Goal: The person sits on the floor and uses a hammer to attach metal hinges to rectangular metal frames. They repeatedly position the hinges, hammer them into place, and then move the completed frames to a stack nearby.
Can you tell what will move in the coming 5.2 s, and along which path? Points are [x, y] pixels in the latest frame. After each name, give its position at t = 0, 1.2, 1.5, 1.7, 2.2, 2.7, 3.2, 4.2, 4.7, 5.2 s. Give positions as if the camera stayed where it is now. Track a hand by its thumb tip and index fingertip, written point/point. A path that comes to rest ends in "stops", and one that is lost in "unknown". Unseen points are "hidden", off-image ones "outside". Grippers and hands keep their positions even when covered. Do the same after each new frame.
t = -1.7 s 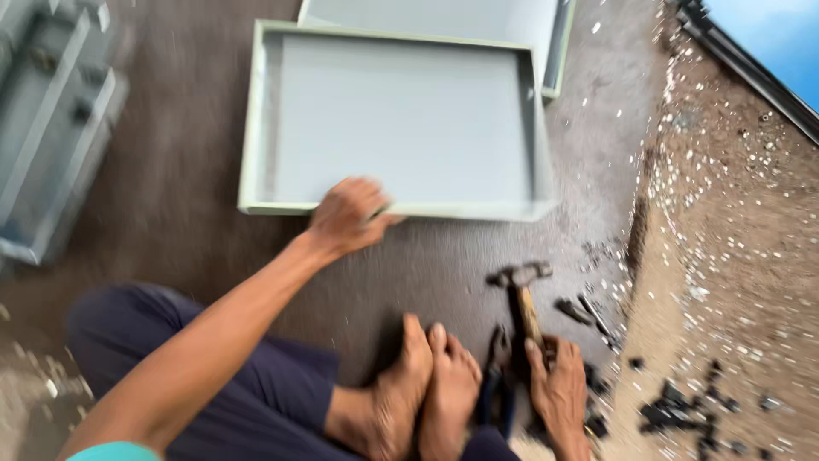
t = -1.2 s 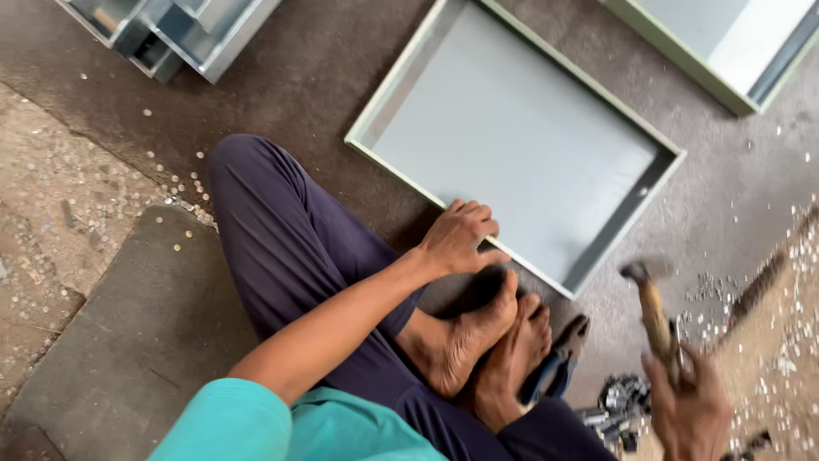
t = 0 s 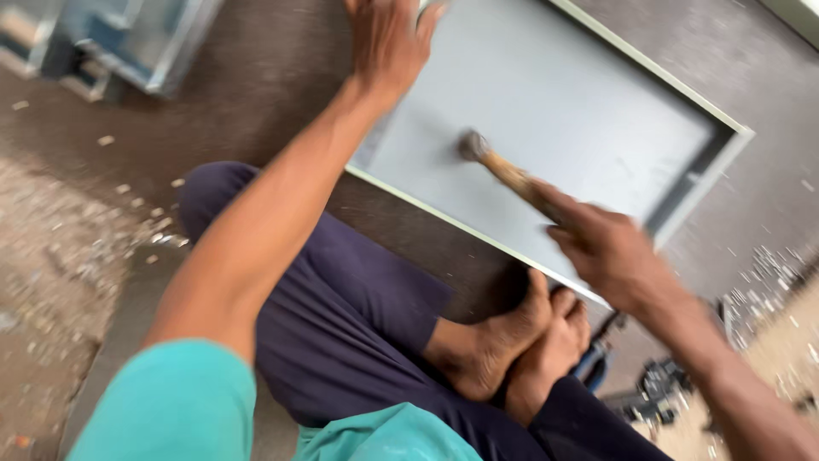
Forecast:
grey metal tray frame with green rim: hidden [503, 179] [478, 169] stops
wooden-handled hammer: [525, 186] [603, 390] [603, 390] [603, 390] [603, 390] [603, 390] [603, 390] [603, 390] [603, 390] [605, 368]
black bolt hinge: hidden hidden hidden outside [624, 304] [589, 280] [664, 202] [694, 184] [697, 183] [690, 203]
small metal pin punch: hidden [506, 290] [504, 281] [503, 275] [499, 259] [495, 244] [559, 176] [570, 173] [575, 173] [573, 183]
right hand: [543, 235]/[536, 181] [649, 429]/[665, 423] [658, 442]/[665, 439] [684, 451]/[682, 446] [693, 326]/[698, 323] [684, 314]/[686, 312] [697, 276]/[693, 274] [606, 202]/[617, 201] [617, 216]/[626, 212] [608, 398]/[616, 394]

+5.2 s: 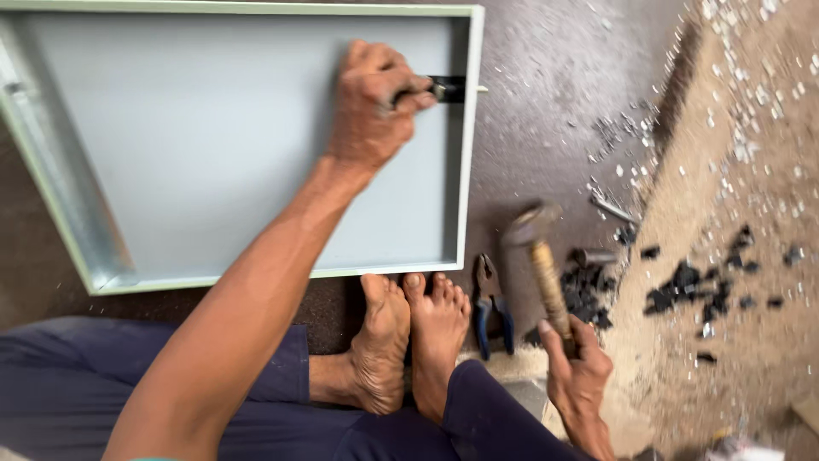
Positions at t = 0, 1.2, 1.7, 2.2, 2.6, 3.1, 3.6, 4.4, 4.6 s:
wooden-handled hammer: [548, 284] [534, 295] [552, 284] [790, 275] [660, 171] [779, 251] [677, 257] [664, 204] outside
black bolt hinge: [445, 90] [461, 117] stops
thin steel rod punch: [614, 209] [614, 209] [538, 26] [474, 55] [470, 55] [496, 147] [617, 219] stops
thick steel cylinder punch: [592, 257] [592, 257] [592, 257] [592, 257] [592, 257] [592, 257] [500, 100] [475, 42] [480, 51]
left hand: [435, 90]/[425, 84] [558, 174]/[575, 178] [543, 72]/[562, 61] [469, 63]/[479, 47] [461, 67]/[472, 52] [560, 205]/[578, 185] [528, 132]/[540, 121] [447, 40]/[474, 26] [446, 38]/[474, 36]
right hand: [546, 320]/[561, 311] [527, 344]/[514, 365] [551, 341]/[539, 355] [622, 274]/[594, 288] [587, 257]/[564, 273] [710, 313]/[663, 329] [639, 310]/[608, 333] [629, 279]/[601, 298] [663, 273]/[624, 284]

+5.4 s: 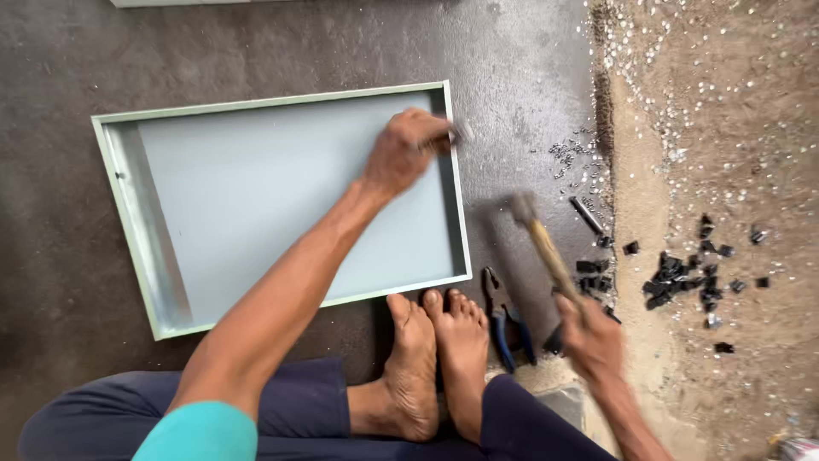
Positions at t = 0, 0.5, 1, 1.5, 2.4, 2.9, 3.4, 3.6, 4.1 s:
grey metal tray frame with green rim: [288, 207] [288, 207] [303, 225] [301, 236] [304, 228] stops
wooden-handled hammer: [550, 256] [574, 291] [574, 291] [558, 304] [479, 225] [486, 218] [468, 217] [553, 194] [637, 255]
thick steel cylinder punch: [454, 134] [535, 246] stops
left hand: [442, 124]/[451, 106] [384, 245]/[364, 230] [353, 259]/[332, 252] [383, 320]/[364, 321] [411, 139]/[392, 133] unknown
right hand: [564, 298]/[570, 299] [526, 159]/[533, 152] [435, 186]/[436, 173] [556, 310]/[575, 297] [509, 286]/[504, 300] [502, 280]/[503, 304] [498, 271]/[494, 294] [528, 284]/[514, 291] [563, 287]/[535, 281]

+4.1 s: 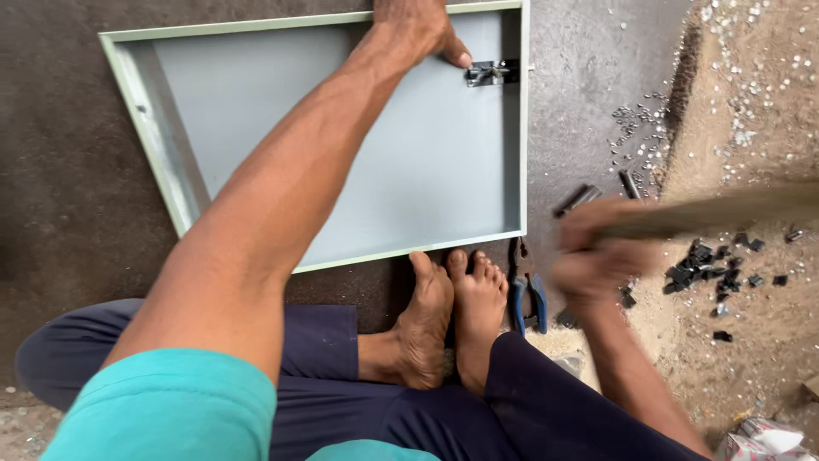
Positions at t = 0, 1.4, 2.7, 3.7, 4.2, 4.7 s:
grey metal tray frame with green rim: [333, 138] [293, 152] [347, 99] [303, 163] stops
wooden-handled hammer: [710, 215] [586, 156] stops
black bolt hinge: hidden hidden hidden [601, 296] [382, 145] [415, 153]
small metal pin punch: hidden hidden [362, 181] [348, 166] [341, 158] [379, 154]
left hand: [467, 58]/[433, 24] [417, 246]/[394, 233] [394, 203]/[372, 190] [514, 261]/[538, 249] [376, 162]/[381, 132] [405, 159]/[410, 140]
right hand: [621, 239]/[582, 232] [522, 272]/[526, 250] [598, 291]/[625, 281] [601, 303]/[606, 296] [604, 134]/[606, 131] [583, 146]/[587, 146]

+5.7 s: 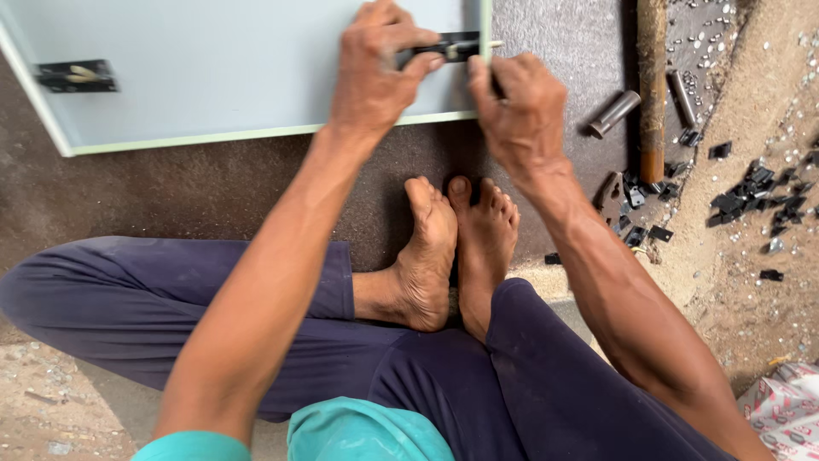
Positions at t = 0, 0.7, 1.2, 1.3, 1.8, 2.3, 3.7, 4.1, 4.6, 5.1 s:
wooden-handled hammer: [651, 77] [635, 70] [592, 124] [550, 118] [532, 110] [557, 227] [556, 234] [571, 233] outside [563, 126]
black bolt hinge: [450, 47] [469, 48] [465, 55] [468, 58] [479, 58] [494, 60] stops
thin steel rod punch: [682, 99] [682, 99] [682, 99] [682, 99] [682, 99] [682, 99] outside outside [513, 33] [499, 33]
small metal pin punch: [401, 59] [409, 60] [415, 61] [418, 65] [448, 57] hidden hidden hidden hidden hidden
left hand: [442, 61]/[436, 45] [457, 59]/[444, 47] [454, 61]/[448, 50] [455, 61]/[449, 55] [460, 61]/[451, 61] [514, 72]/[521, 47] outside outside [493, 44]/[512, 18] [485, 30]/[499, 16]
right hand: [479, 63]/[493, 74] [628, 127]/[660, 116] [562, 195]/[556, 198] [547, 204]/[542, 213] [538, 181]/[536, 199] [575, 279]/[599, 271] [570, 295]/[566, 308] [578, 293]/[571, 317] outside/[740, 278] [600, 196]/[589, 220]

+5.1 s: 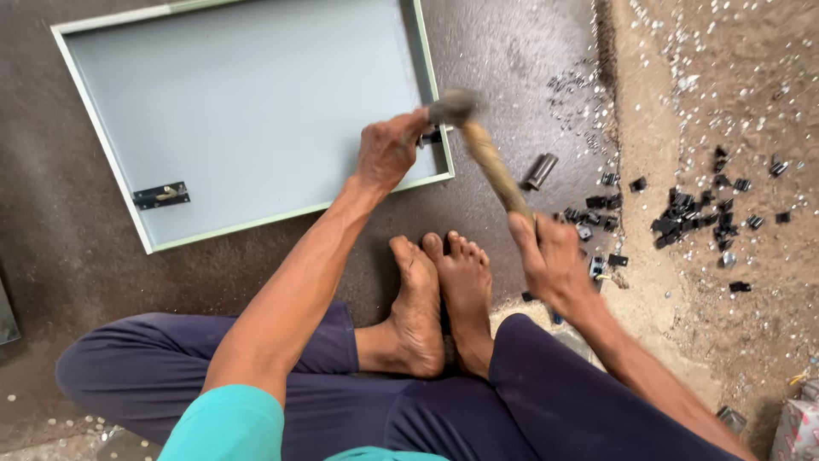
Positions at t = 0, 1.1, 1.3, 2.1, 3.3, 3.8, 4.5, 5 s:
wooden-handled hammer: [495, 173] [533, 232] [531, 232] [761, 137] [591, 239] [563, 199] stops
thin steel rod punch: [430, 118] [541, 218] [541, 218] [541, 218] [541, 218] [541, 218] [541, 218] hidden
thick steel cylinder punch: [540, 172] [427, 97] [441, 110] [423, 86] [519, 243] [519, 243] [519, 243] hidden
left hand: [424, 117]/[432, 107] [430, 102]/[438, 80] [435, 121]/[443, 101] [432, 102]/[438, 92] [435, 149]/[423, 131] [433, 192]/[409, 119] [431, 301]/[413, 258] [417, 223]/[398, 187]
right hand: [529, 217]/[531, 239] [547, 276]/[545, 307] [546, 272]/[546, 305] [695, 202]/[654, 231] [607, 273]/[621, 281] [574, 117]/[577, 116] [569, 154]/[566, 145] [528, 206]/[532, 198]

